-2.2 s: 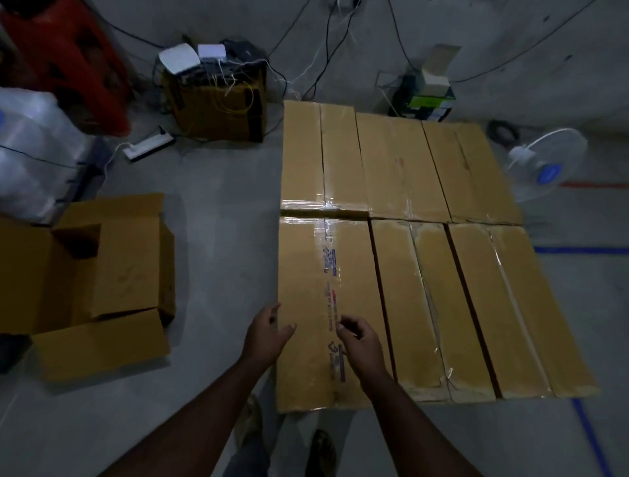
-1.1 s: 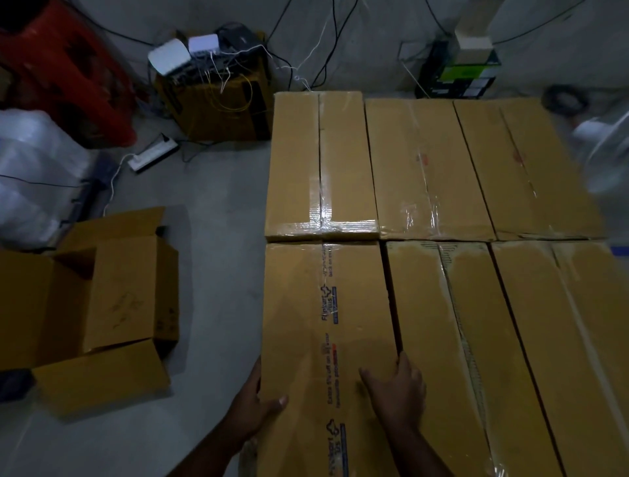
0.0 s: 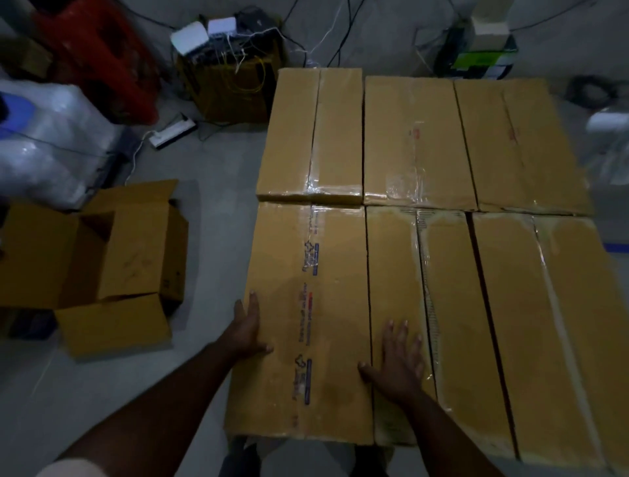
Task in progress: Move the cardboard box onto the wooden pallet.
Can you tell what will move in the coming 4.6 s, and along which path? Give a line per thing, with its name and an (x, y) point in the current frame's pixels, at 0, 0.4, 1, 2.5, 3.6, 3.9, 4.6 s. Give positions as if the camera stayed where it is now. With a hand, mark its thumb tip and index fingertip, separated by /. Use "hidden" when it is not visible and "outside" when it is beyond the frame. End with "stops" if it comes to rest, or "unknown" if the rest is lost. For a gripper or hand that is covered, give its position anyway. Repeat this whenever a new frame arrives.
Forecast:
cardboard box with pale tape strip: (560, 329) (560, 329) (560, 329) (544, 328) (552, 324) stops
left hand: (277, 346)/(246, 289) (295, 363)/(258, 300) (409, 408)/(377, 341) (547, 398)/(510, 338) outside outside outside
right hand: (354, 362)/(393, 320) (380, 382)/(403, 321) (458, 415)/(477, 378) (627, 394)/outside outside outside outside

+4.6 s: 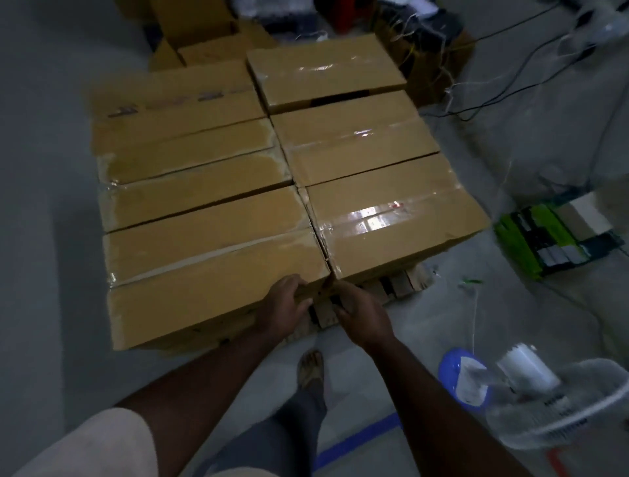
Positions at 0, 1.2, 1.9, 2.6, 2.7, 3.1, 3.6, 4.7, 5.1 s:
left hand: (309, 304)/(304, 287) (340, 280)/(318, 245) (341, 280)/(321, 236) (336, 278)/(324, 237) (334, 273)/(324, 235) (356, 271)/(326, 233) (363, 265)/(327, 235) (280, 221)/(255, 191) (269, 223)/(238, 186)
right hand: (337, 310)/(332, 286) (361, 274)/(345, 237) (435, 248)/(452, 205) (438, 243)/(452, 202) (438, 243)/(451, 203) (443, 235)/(447, 203) (441, 234)/(441, 208) (304, 194)/(301, 192) (285, 182)/(287, 186)

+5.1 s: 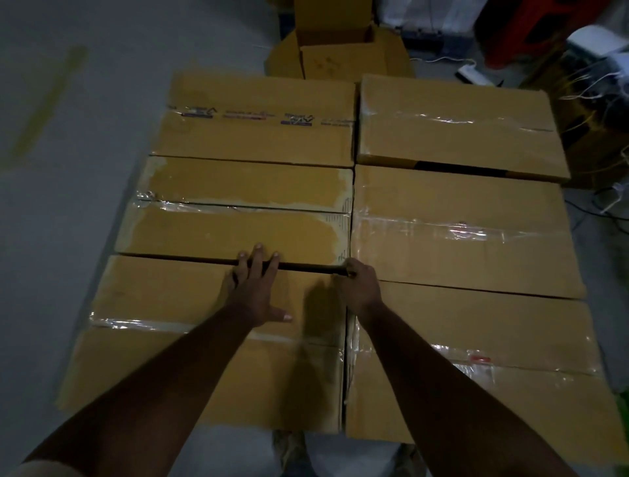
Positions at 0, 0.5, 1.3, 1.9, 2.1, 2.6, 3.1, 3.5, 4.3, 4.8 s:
left hand: (290, 317)/(274, 252) (291, 314)/(272, 253) (295, 316)/(277, 265) (422, 353)/(410, 317) (505, 375)/(483, 341) (602, 438)/(586, 409) outside outside outside outside/(621, 188)
right hand: (332, 275)/(335, 276) (338, 280)/(341, 271) (347, 305)/(358, 266) (496, 348)/(491, 323) (575, 362)/(563, 336) outside outside outside outside outside

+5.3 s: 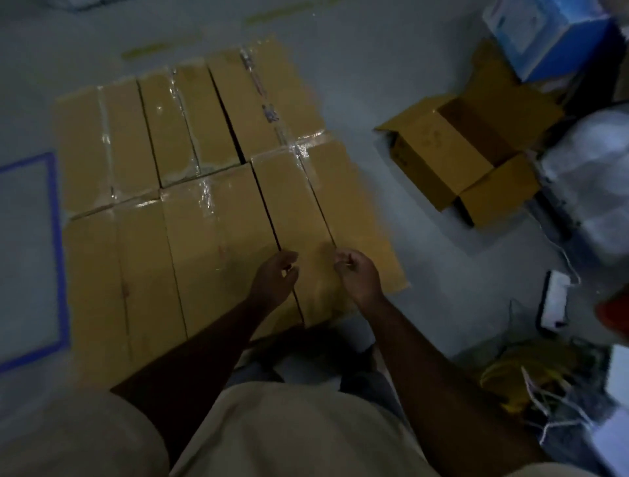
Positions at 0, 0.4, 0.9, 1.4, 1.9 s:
left hand: (294, 270)/(294, 260) (306, 260)/(296, 247) (303, 264)/(279, 260) (304, 260)/(281, 262) (302, 261)/(276, 237)
right hand: (336, 263)/(335, 255) (333, 235)/(330, 228) (350, 222)/(369, 201) (352, 230)/(369, 208) (348, 235)/(371, 206)

